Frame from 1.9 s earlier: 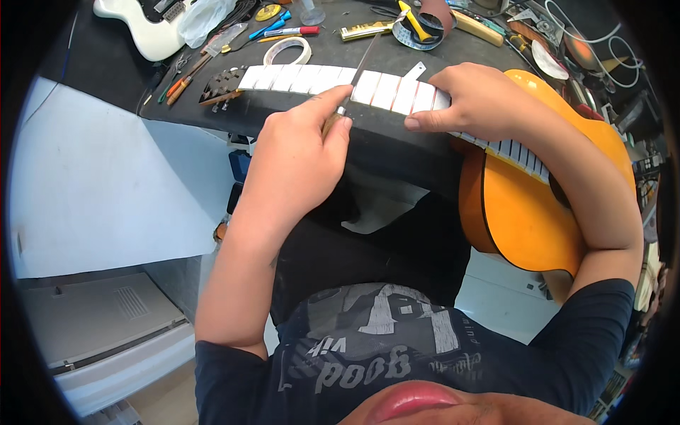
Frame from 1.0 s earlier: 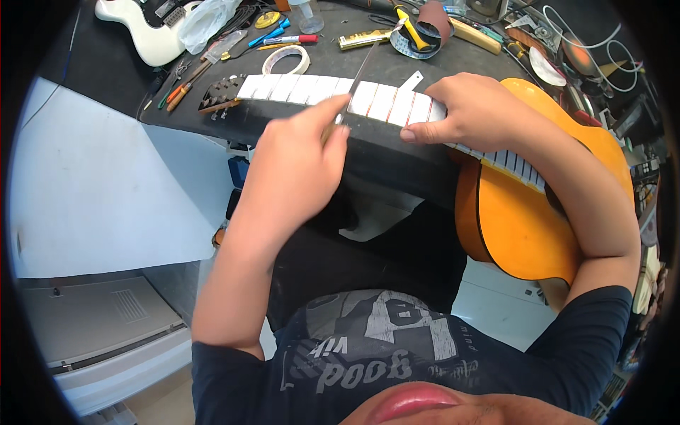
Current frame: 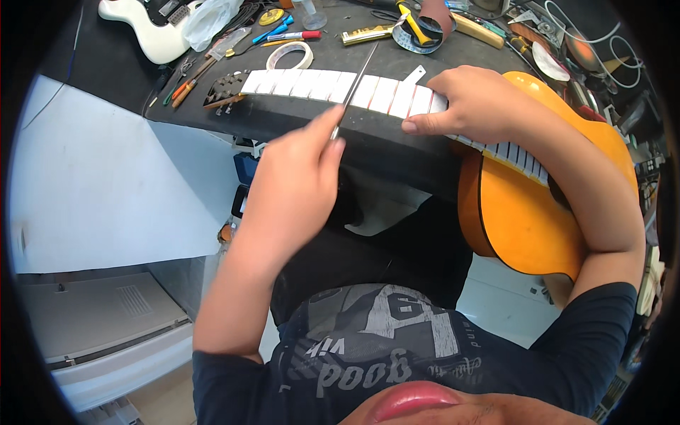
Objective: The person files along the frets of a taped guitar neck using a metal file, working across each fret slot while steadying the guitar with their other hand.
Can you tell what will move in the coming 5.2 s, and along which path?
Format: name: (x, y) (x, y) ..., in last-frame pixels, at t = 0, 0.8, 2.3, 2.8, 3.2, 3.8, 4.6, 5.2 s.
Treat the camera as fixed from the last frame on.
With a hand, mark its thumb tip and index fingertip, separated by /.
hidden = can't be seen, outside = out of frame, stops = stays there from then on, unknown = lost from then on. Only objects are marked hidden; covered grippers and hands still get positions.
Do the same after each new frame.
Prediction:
metal file with wooden handle: (348, 98) (338, 117) (332, 178) (353, 116) (362, 86) (343, 156) (360, 96) (346, 154)
left hand: (334, 154)/(334, 116) (327, 161)/(327, 123) (319, 234)/(323, 190) (331, 168)/(336, 136) (341, 123)/(341, 97) (324, 207)/(331, 169) (347, 127)/(346, 103) (330, 205)/(331, 168)
right hand: (405, 128)/(442, 106) (400, 128)/(438, 104) (396, 126)/(438, 106) (399, 125)/(441, 107) (390, 125)/(434, 104) (394, 127)/(437, 107) stops

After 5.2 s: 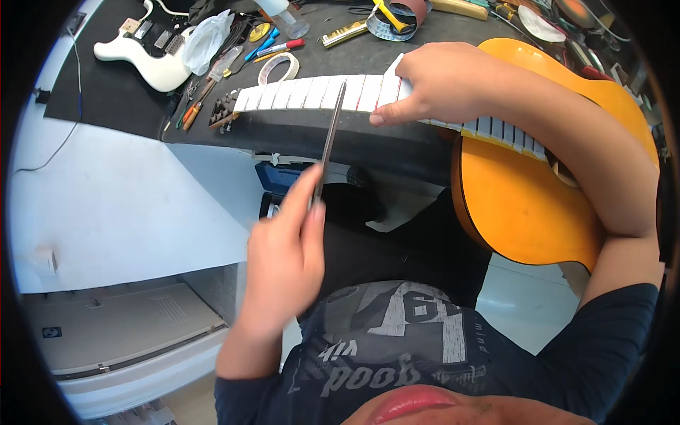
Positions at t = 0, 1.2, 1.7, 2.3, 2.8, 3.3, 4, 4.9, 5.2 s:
metal file with wooden handle: (326, 155) (332, 95) (335, 85) (331, 122) (332, 124) (332, 134) (309, 195) (337, 110) (331, 110)
left hand: (316, 207)/(315, 171) (321, 131)/(319, 103) (321, 123)/(322, 96) (320, 175)/(321, 135) (321, 175)/(321, 137) (319, 185)/(321, 151) (302, 244)/(301, 208) (332, 148)/(330, 116) (319, 154)/(321, 116)

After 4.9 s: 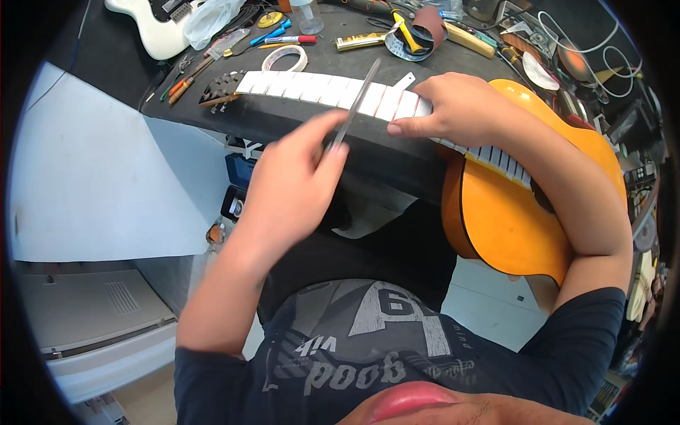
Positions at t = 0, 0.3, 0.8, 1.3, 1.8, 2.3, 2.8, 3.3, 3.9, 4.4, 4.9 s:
metal file with wooden handle: (351, 114) (345, 113) (349, 100) (355, 89) (356, 88) (291, 173) (324, 167) (315, 182) (342, 118) (353, 103) (353, 106)
left hand: (340, 148)/(341, 118) (325, 151)/(333, 115) (330, 142)/(333, 107) (342, 122)/(343, 96) (345, 123)/(343, 95) (278, 240)/(277, 190) (309, 212)/(310, 174) (303, 237)/(302, 187) (322, 161)/(327, 120) (335, 153)/(337, 114) (339, 150)/(341, 112)

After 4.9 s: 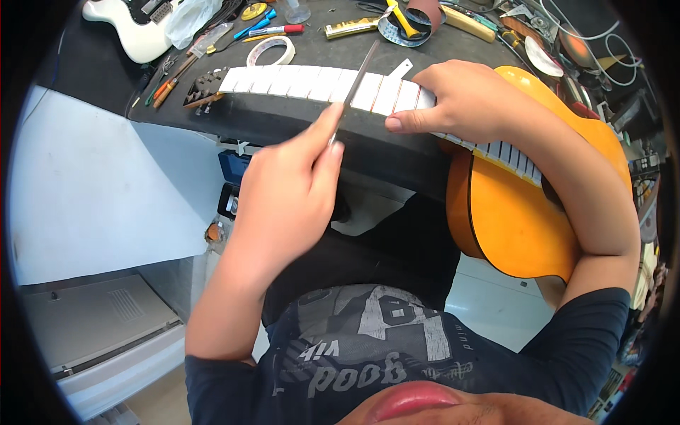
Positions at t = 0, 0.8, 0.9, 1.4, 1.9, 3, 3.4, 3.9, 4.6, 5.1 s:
metal file with wooden handle: (348, 99) (344, 95) (350, 89) (351, 90) (348, 102) (319, 181) (332, 157) (333, 151) (319, 154) (345, 85)
left hand: (335, 148)/(335, 106) (333, 138)/(336, 95) (339, 134)/(341, 90) (338, 137)/(339, 97) (333, 154)/(332, 107) (307, 243)/(305, 193) (320, 213)/(322, 163) (320, 211)/(321, 161) (306, 210)/(308, 163) (330, 138)/(331, 94)

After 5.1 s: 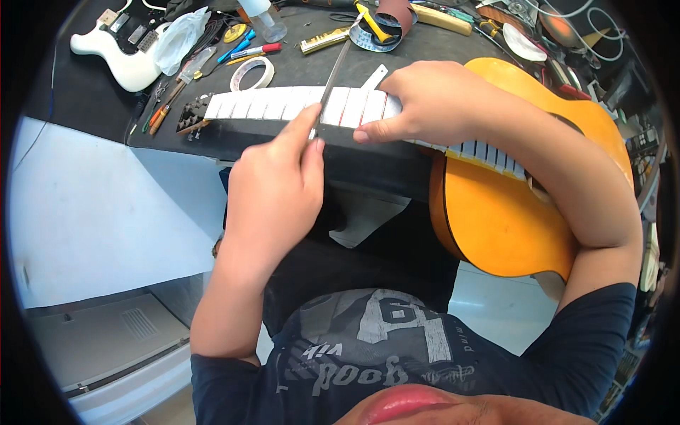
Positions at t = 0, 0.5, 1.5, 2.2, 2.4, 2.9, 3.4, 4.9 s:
metal file with wooden handle: (324, 101) (315, 192) (316, 153) (311, 139) (317, 135) (306, 124) (335, 119) (330, 101)
left hand: (314, 153)/(312, 111) (305, 245)/(301, 203) (304, 201)/(305, 167) (299, 182)/(300, 147) (300, 187)/(301, 150) (301, 172)/(298, 143) (322, 165)/(327, 128) (311, 146)/(314, 105)
right hand: (361, 134)/(406, 104) (366, 132)/(405, 97) (363, 124)/(404, 94) (356, 129)/(398, 101) (360, 128)/(402, 100) (358, 128)/(402, 100) (349, 127)/(401, 106) (344, 127)/(401, 109)

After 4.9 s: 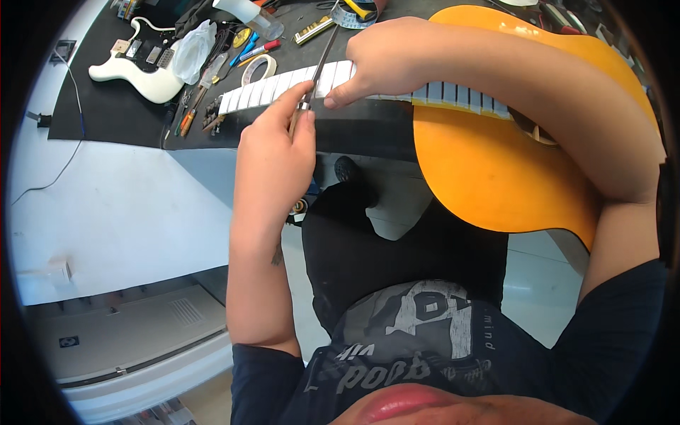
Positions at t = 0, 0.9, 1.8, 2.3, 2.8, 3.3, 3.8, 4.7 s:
metal file with wooden handle: (314, 81) (301, 163) (320, 94) (319, 104) (320, 121) (318, 137) (312, 153) (311, 168)
left hand: (302, 123)/(302, 87) (291, 219)/(287, 181) (311, 131)/(310, 98) (311, 150)/(308, 112) (314, 169)/(311, 128) (313, 186)/(310, 146) (306, 202)/(302, 163) (303, 216)/(297, 182)
right hand: (330, 101)/(389, 77) (337, 100)/(395, 78) (342, 105)/(394, 80) (343, 107)/(399, 79) (342, 95)/(393, 73) (343, 101)/(398, 76) stops

